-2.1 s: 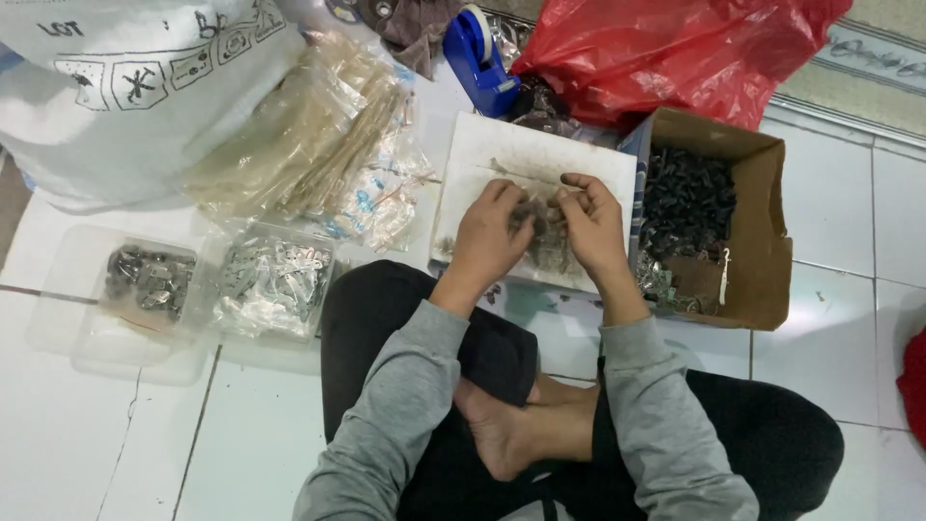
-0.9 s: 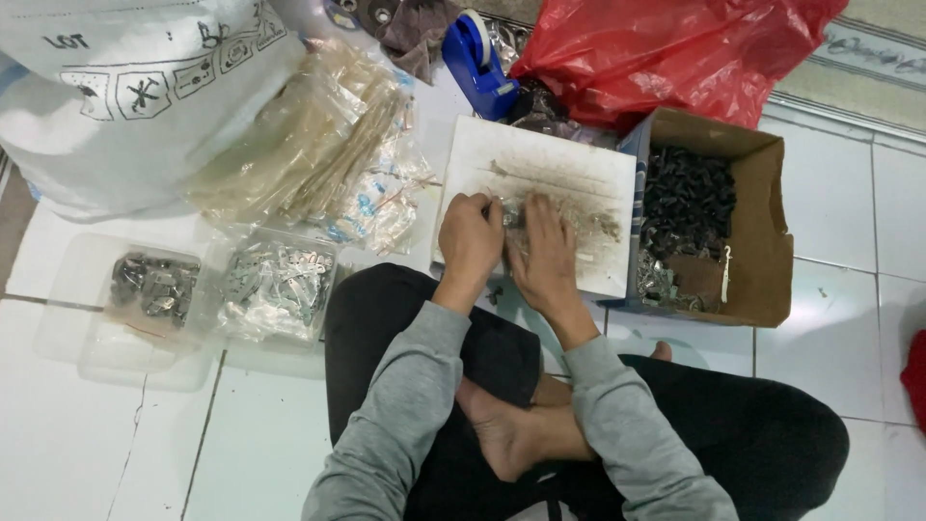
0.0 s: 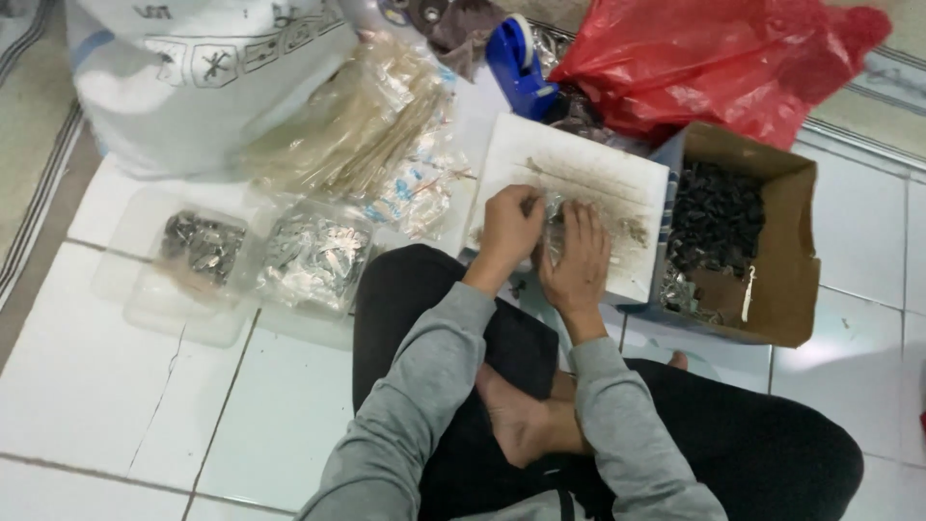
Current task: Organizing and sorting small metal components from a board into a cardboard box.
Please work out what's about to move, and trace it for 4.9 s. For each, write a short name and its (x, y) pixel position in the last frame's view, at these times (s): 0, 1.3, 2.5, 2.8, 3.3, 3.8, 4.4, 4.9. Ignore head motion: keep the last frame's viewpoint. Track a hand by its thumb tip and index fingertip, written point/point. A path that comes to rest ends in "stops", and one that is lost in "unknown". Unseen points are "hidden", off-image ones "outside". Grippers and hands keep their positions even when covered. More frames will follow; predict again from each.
bunch of small shiny metal pieces: (553, 219) (158, 223) hidden hidden hidden hidden hidden hidden
left hand: (540, 201)/(538, 196) (139, 243)/(148, 242) (516, 286)/(510, 247) (637, 287)/(654, 279) (649, 260)/(647, 267) (649, 253)/(643, 256) (652, 261)/(645, 269) (656, 265)/(649, 274)
right hand: (542, 239)/(563, 201) (178, 222)/(167, 185) (539, 310)/(542, 258) (666, 281)/(664, 267) (690, 269)/(683, 272) (681, 272)/(677, 271) (674, 276)/(668, 277) (697, 276)/(693, 277)

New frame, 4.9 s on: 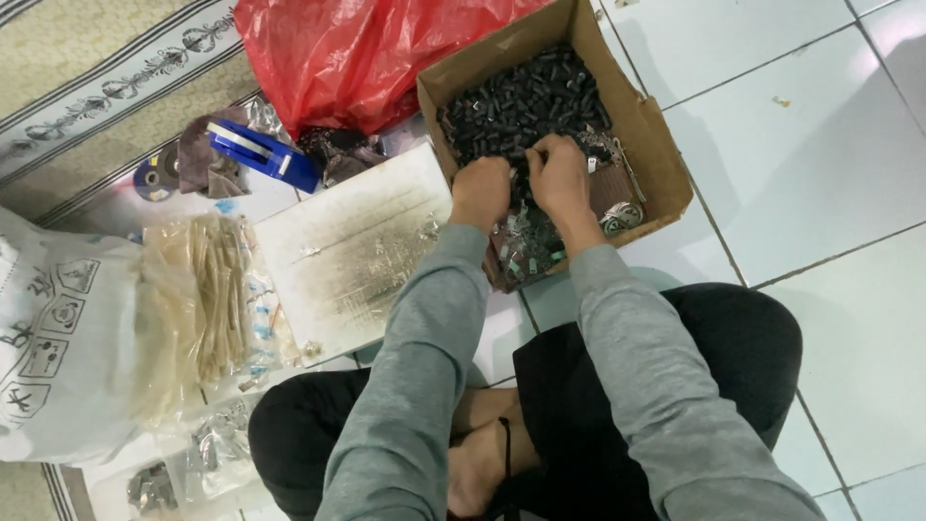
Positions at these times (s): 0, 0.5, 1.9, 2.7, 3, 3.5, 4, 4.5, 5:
pile of small flat metal plates: hidden (526, 146) (376, 240) (391, 228) stops
left hand: (489, 175)/(493, 187) (512, 161)/(515, 158) (378, 236)/(377, 230) (508, 203)/(511, 195) (515, 195)/(515, 190) (512, 194)/(513, 203) (537, 182)/(536, 180) (528, 175)/(532, 172) (520, 181)/(524, 178)
right hand: (532, 151)/(536, 152) (541, 149)/(539, 152) (520, 196)/(514, 185) (544, 163)/(537, 161) (572, 183)/(566, 179) (562, 186)/(561, 183) (558, 162)/(557, 168) (553, 159)/(551, 157) (553, 153)/(553, 155)

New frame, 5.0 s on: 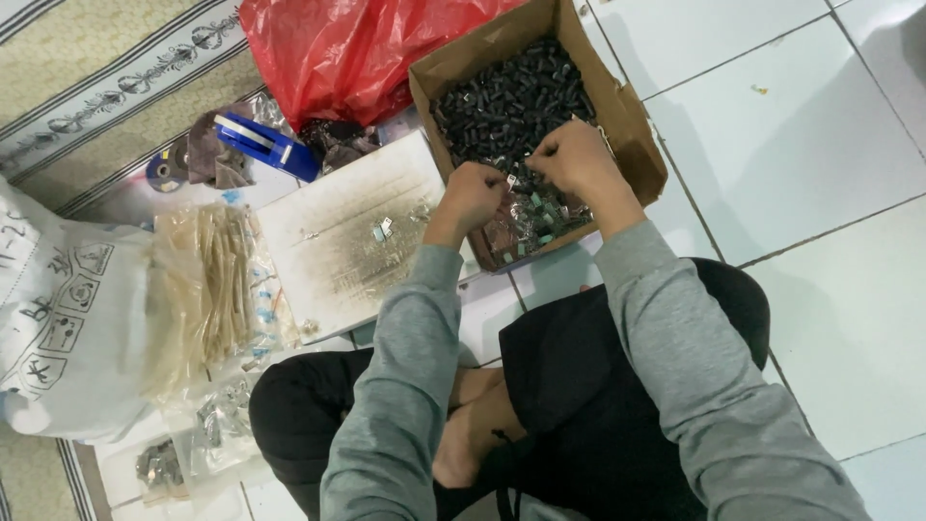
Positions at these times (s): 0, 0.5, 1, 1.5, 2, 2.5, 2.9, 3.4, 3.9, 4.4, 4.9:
few small silver metal plates: (514, 174) (484, 166) (370, 234) hidden hidden hidden hidden hidden hidden hidden hidden
few small silver metal plates: hidden hidden hidden hidden hidden hidden hidden (529, 199) (522, 190) (522, 190) (489, 189)
left hand: (503, 188)/(509, 185) (479, 184)/(486, 180) (370, 248)/(358, 235) (408, 236)/(398, 216) (506, 211)/(506, 207) (506, 204)/(511, 209) (509, 209)/(514, 186) (517, 205)/(527, 191) (520, 198)/(516, 178) (515, 192)/(512, 182) (474, 193)/(473, 177)
right hand: (535, 161)/(535, 163) (492, 172)/(495, 167) (413, 214)/(401, 206) (464, 178)/(460, 170) (554, 192)/(555, 200) (544, 201)/(547, 196) (542, 203)/(548, 201) (529, 202)/(542, 196) (532, 198)/(539, 194) (536, 188)/(540, 181) (496, 181)/(501, 172)

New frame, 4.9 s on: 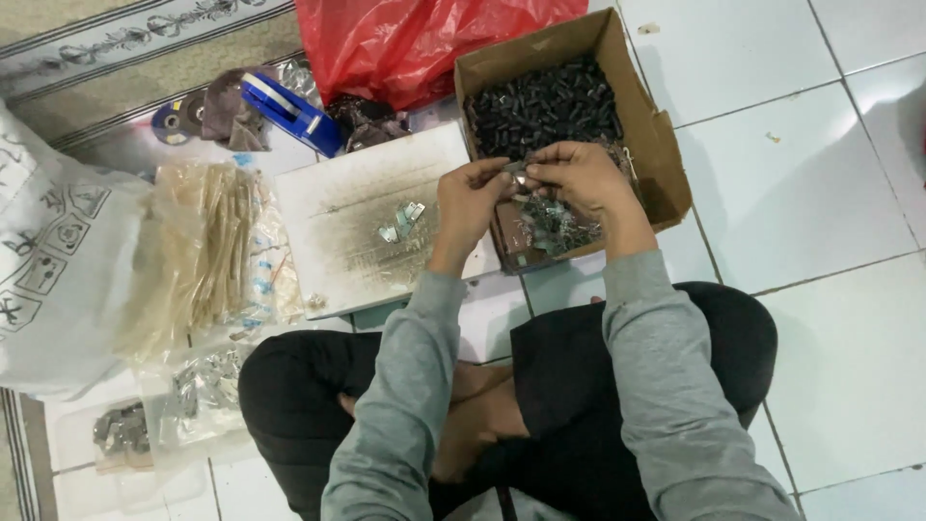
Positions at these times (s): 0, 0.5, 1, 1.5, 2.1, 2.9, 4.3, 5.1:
few small silver metal plates: (519, 177) (398, 213) hidden hidden hidden hidden hidden hidden
left hand: (507, 177)/(506, 163) (378, 225)/(379, 207) (416, 209)/(418, 191) (538, 199)/(543, 197) (538, 198)/(540, 202) (521, 191)/(524, 195) (549, 171)/(549, 164) (526, 214)/(526, 212)
right hand: (527, 170)/(532, 163) (415, 225)/(410, 211) (548, 172)/(543, 159) (598, 201)/(598, 197) (583, 209)/(579, 203) (569, 193)/(554, 188) (570, 172)/(571, 175) (580, 209)/(579, 208)

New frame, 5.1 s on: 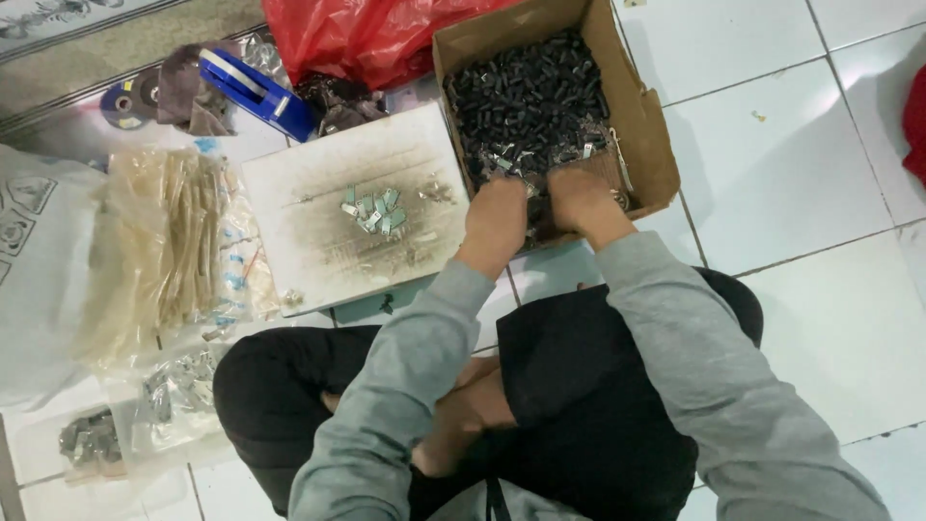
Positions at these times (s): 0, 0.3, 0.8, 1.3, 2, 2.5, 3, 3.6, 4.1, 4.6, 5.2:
pile of small flat metal plates: (375, 210) (375, 210) (375, 210) (375, 210) (375, 210) (375, 210) (375, 210) (391, 216) (381, 217) (374, 233) (374, 233)
small silver metal plate: hidden hidden hidden hidden hidden (537, 163) (408, 198) hidden hidden hidden hidden
left hand: (509, 206)/(509, 204) (499, 182)/(503, 184) (497, 178)/(500, 183) (510, 180)/(513, 178) (522, 177)/(521, 184) (530, 168)/(534, 166) (398, 214)/(405, 205) (386, 265)/(313, 202) (365, 237)/(333, 197) (497, 207)/(502, 188) (503, 171)/(506, 182)
right hand: (563, 200)/(562, 198) (550, 188)/(540, 171) (552, 189)/(551, 184) (556, 184)/(552, 175) (561, 186)/(558, 181) (546, 154)/(551, 149) (417, 197)/(419, 184) (427, 223)/(428, 185) (401, 214)/(389, 201) (559, 203)/(556, 191) (543, 183)/(542, 182)

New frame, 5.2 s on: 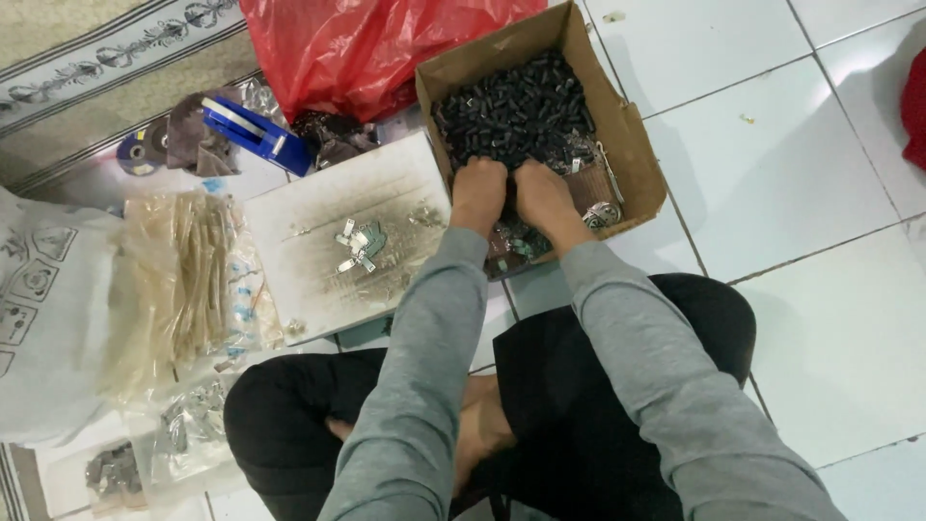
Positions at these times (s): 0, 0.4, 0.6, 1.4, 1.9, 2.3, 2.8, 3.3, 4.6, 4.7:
pile of small flat metal plates: (362, 245) (362, 245) (362, 245) (362, 245) (362, 245) (362, 245) (362, 245) (362, 245) (344, 227) (352, 222)
small silver metal plate: hidden (540, 157) (521, 162) hidden hidden hidden hidden hidden hidden hidden
left hand: (488, 174)/(492, 184) (504, 165)/(504, 156) (518, 163)/(521, 157) (510, 175)/(510, 188) (511, 209)/(501, 214) (500, 204)/(500, 211) (515, 188)/(516, 187) (502, 162)/(501, 167) (338, 253)/(317, 225) (337, 241)/(318, 213)
right hand: (526, 183)/(526, 183) (550, 163)/(549, 165) (533, 166)/(535, 170) (551, 198)/(539, 191) (540, 184)/(540, 181) (540, 183)/(541, 184) (532, 172)/(534, 178) (532, 165)/(538, 165) (361, 241)/(345, 217) (373, 235)/(357, 210)

